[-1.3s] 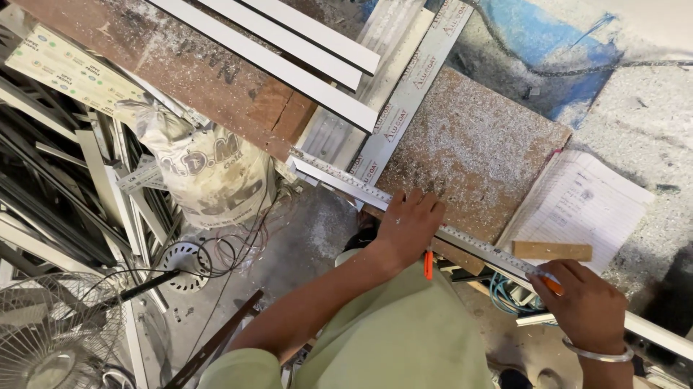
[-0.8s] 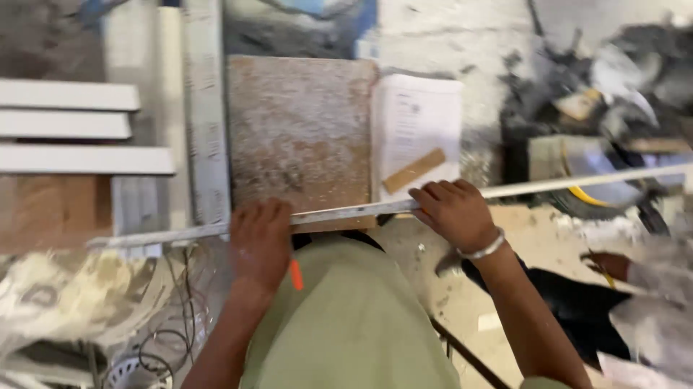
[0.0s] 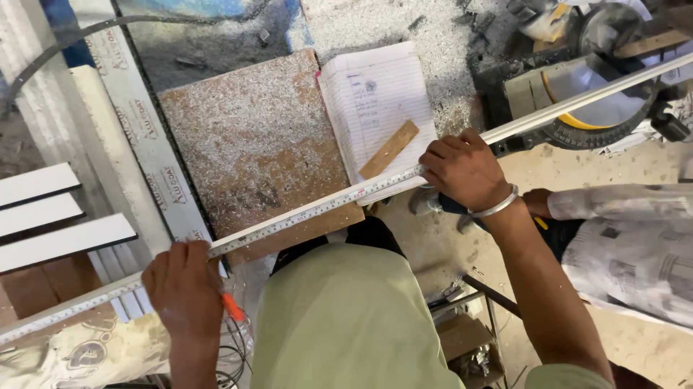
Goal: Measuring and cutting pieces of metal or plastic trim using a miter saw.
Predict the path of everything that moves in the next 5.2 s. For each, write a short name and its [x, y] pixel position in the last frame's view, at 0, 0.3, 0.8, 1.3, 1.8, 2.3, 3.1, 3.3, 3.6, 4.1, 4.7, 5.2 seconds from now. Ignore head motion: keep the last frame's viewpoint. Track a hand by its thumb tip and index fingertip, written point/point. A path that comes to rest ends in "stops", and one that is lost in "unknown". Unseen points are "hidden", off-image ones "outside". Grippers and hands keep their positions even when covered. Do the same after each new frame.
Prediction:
long white trim strip: [352, 192] [374, 187] [383, 178] [368, 183] [360, 189] [326, 194] [346, 188] [349, 188] [354, 187] [360, 184] [353, 188] [361, 185]
tape measure: [265, 229] [248, 238] [288, 218] [281, 219] [297, 217] [277, 217] [277, 217] [280, 218] [236, 238] [235, 237] [232, 237] [238, 232]
orange pen: [230, 303] [319, 267] [265, 279] [241, 281] [290, 272] [291, 267] [294, 267] [296, 265] [318, 260] [363, 244] [356, 266] [345, 252]
left hand: [207, 259]/[203, 247] [300, 221]/[303, 209] [242, 239]/[245, 229] [212, 246]/[216, 240] [270, 228]/[270, 219] [262, 224]/[265, 214] [267, 224]/[268, 213] [270, 225]/[270, 213] [301, 217]/[297, 206] [357, 199]/[348, 187] [373, 217]/[371, 210] [364, 209]/[361, 208]
right hand: [424, 173]/[429, 166] [425, 177]/[431, 170] [443, 168]/[449, 166] [442, 171]/[450, 165] [482, 161]/[488, 153] [404, 183]/[415, 168] [387, 181]/[400, 177] [388, 182]/[402, 179] [387, 183]/[399, 180] [385, 186]/[397, 181] [385, 186]/[396, 182] [378, 189]/[389, 184]

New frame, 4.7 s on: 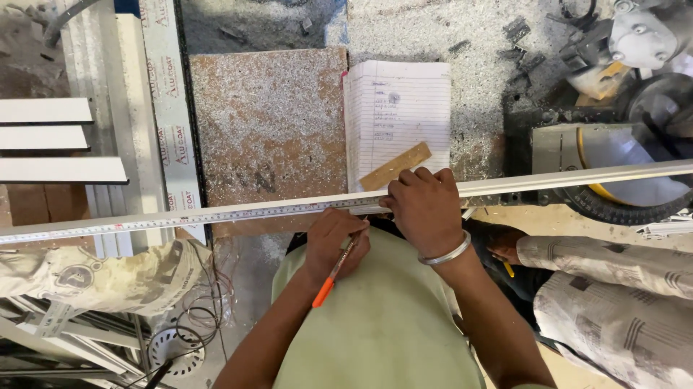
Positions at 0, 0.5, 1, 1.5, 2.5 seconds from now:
orange pen: [334, 276] [327, 259] [345, 254] [337, 262] [345, 260]
left hand: [364, 230]/[363, 224] [358, 220]/[354, 218] [373, 216]/[368, 215] [364, 218]/[359, 219] [366, 215]/[361, 215]

